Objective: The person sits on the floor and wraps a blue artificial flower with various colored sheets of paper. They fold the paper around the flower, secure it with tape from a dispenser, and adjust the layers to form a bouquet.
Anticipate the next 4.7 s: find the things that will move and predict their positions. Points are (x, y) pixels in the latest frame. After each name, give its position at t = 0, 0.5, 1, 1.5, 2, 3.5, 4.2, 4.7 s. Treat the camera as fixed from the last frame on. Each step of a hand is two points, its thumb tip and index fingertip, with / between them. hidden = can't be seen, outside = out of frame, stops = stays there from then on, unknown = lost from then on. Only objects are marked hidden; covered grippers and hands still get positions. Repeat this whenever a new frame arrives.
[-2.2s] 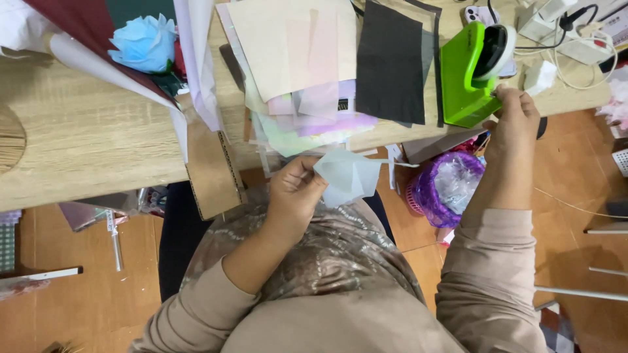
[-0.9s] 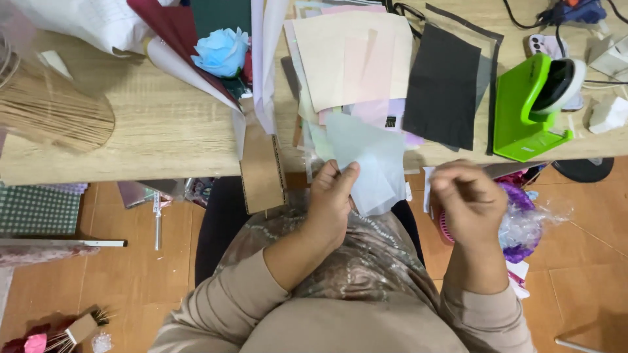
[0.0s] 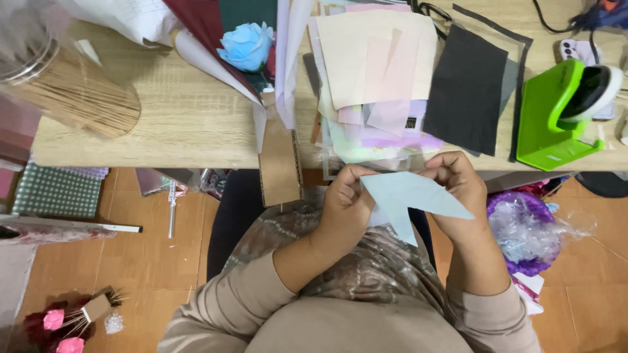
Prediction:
light blue paper sheet: (404, 196) (196, 117) (182, 104) (229, 69) (227, 77) (271, 131) (325, 136) (288, 157)
paper-wrapped blue rose bouquet: (253, 61) (253, 61) (281, 43) (317, 20) (319, 18) (342, 37) (347, 44) (353, 56)
left hand: (371, 181)/(374, 180) (205, 150)/(205, 157) (192, 132)/(195, 138) (260, 113)/(261, 115) (276, 138)/(300, 99) (319, 146)/(305, 116) (317, 161)/(310, 120) (318, 169)/(301, 129)
right hand: (412, 182)/(428, 166) (327, 181)/(316, 174) (302, 193)/(296, 176) (316, 197)/(316, 169) (322, 199)/(323, 169) (333, 213)/(331, 196) (334, 211)/(334, 199) (337, 218)/(335, 209)

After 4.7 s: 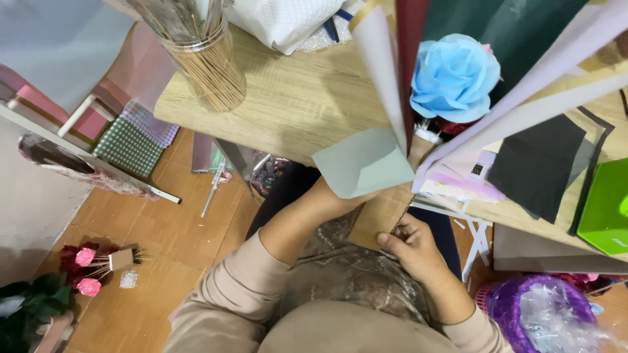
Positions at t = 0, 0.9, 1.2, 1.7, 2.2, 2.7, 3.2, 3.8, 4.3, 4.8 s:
light blue paper sheet: (363, 164) (424, 173) (446, 174) (413, 151) (407, 156) (415, 187) (386, 183) (379, 191) stops
paper-wrapped blue rose bouquet: (449, 93) (523, 91) (546, 96) (458, 139) (466, 144) (469, 143) (461, 147) (460, 150) (455, 150) (452, 150)
left hand: (391, 180)/(379, 144) (388, 174)/(382, 143) (401, 190)/(394, 155) (400, 208)/(403, 180) (407, 216)/(414, 188) (406, 232)/(407, 191) (410, 233)/(408, 211) (409, 240)/(403, 210) (397, 247)/(399, 212) (407, 240)/(409, 205)
right hand: (380, 236)/(380, 227) (457, 168)/(469, 182) (506, 156)/(511, 180) (564, 202)/(583, 155) (434, 224)/(467, 190) (433, 227)/(453, 206) (428, 229)/(446, 212) (430, 232)/(443, 216) (422, 239)/(435, 222) (425, 232)/(431, 221)

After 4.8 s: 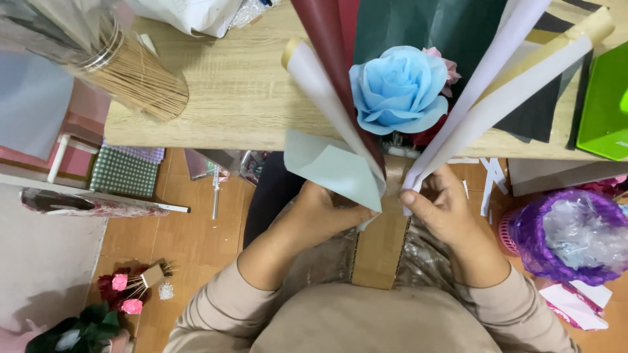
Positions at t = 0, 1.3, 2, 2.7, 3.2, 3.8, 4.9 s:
light blue paper sheet: (336, 170) (379, 181) (385, 147) (336, 135) (334, 119) (375, 132) (352, 185)
paper-wrapped blue rose bouquet: (407, 100) (448, 96) (463, 82) (335, 29) (337, 49) (348, 36) (303, 102)
left hand: (377, 211)/(374, 173) (376, 191)/(361, 143) (403, 178)/(391, 177) (422, 102)/(395, 86) (389, 118)/(378, 99) (447, 102)/(444, 89) (350, 123)/(346, 107)
right hand: (402, 195)/(407, 181) (430, 254)/(543, 247) (480, 202)/(618, 169) outside outside/(622, 143) (621, 153)/outside (438, 142)/(430, 152)

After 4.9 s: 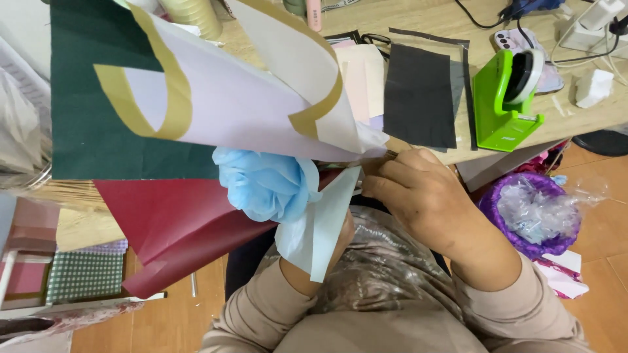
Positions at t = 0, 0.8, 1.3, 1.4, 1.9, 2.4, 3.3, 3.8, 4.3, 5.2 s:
light blue paper sheet: (319, 226) (332, 238) (307, 198) (313, 197) (403, 150) (450, 119) (405, 106) (434, 98) (408, 79) (363, 87)
paper-wrapped blue rose bouquet: (250, 167) (273, 159) (262, 120) (271, 117) (330, 87) (395, 69) (310, 73) (340, 56) (340, 81) (213, 115)
left hand: (301, 171)/(294, 158) (310, 186)/(298, 172) (355, 168)/(332, 148) (354, 168)/(329, 149) (361, 176)/(332, 154) (357, 190)/(341, 139) (349, 175)/(326, 142) (385, 161)/(364, 131) (382, 149)/(360, 113) (365, 150)/(356, 145)
right hand: (363, 180)/(362, 188) (366, 167)/(384, 165) (345, 190)/(357, 171) (353, 183)/(359, 168) (390, 194)/(400, 164) (408, 199)/(414, 167) (560, 105)/(560, 96) (506, 112)/(509, 118) (506, 128)/(503, 136) (385, 168)/(387, 166)

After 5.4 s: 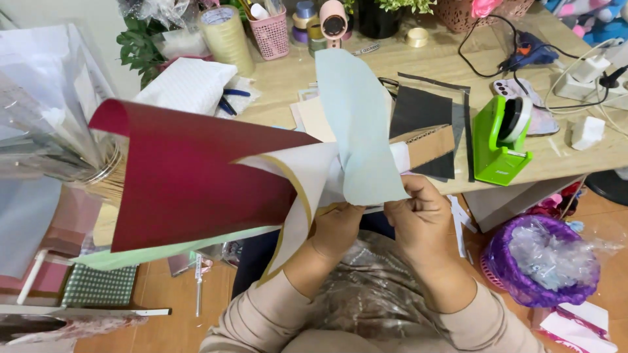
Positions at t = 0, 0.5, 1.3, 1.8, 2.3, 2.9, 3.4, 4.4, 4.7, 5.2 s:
light blue paper sheet: (361, 132) (373, 141) (378, 192) (375, 201) (264, 267) (210, 342) outside (253, 283) (288, 193) (355, 158)
paper-wrapped blue rose bouquet: (240, 181) (256, 198) (351, 113) (351, 125) (191, 281) outside outside (220, 198) (224, 153) (279, 127)
left hand: (368, 180)/(360, 169) (361, 204)/(355, 184) (338, 214)/(333, 166) (329, 224)/(320, 176) (204, 352)/(165, 308) outside outside (223, 316)/(207, 280) (253, 249)/(249, 227) (327, 223)/(313, 191)
right hand: (385, 187)/(389, 186) (386, 188)/(395, 190) (415, 182)/(414, 180) (404, 203)/(404, 175) (313, 255)/(271, 249) (266, 307)/(218, 300) outside (273, 266)/(264, 260) (308, 220)/(312, 159) (348, 231)/(364, 144)

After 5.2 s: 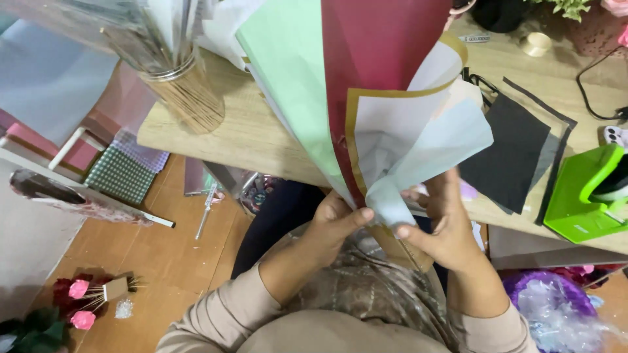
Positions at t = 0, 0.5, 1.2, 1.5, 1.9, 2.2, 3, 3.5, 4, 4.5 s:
light blue paper sheet: (432, 157) (457, 152) (415, 169) (411, 164) (404, 165) (401, 164) (460, 145) (455, 146) (475, 134) (463, 121)
paper-wrapped blue rose bouquet: (363, 93) (411, 79) (348, 103) (347, 109) (348, 111) (347, 112) (396, 105) (393, 108) (387, 105) (372, 106)
left hand: (375, 212)/(368, 173) (399, 192)/(332, 136) (386, 166)/(398, 152) (392, 160)/(398, 155) (391, 159)/(386, 159) (381, 160)/(373, 174) (395, 188)/(322, 135) (412, 200)/(377, 144) (421, 195)/(380, 144) (419, 189)/(372, 136)
right hand: (393, 229)/(447, 146) (406, 206)/(466, 158) (411, 207)/(456, 172) (411, 205)/(452, 169) (409, 207)/(447, 171) (408, 205)/(444, 171) (418, 222)/(458, 179) (431, 203)/(443, 191) (424, 199)/(427, 195) (420, 213)/(416, 193)

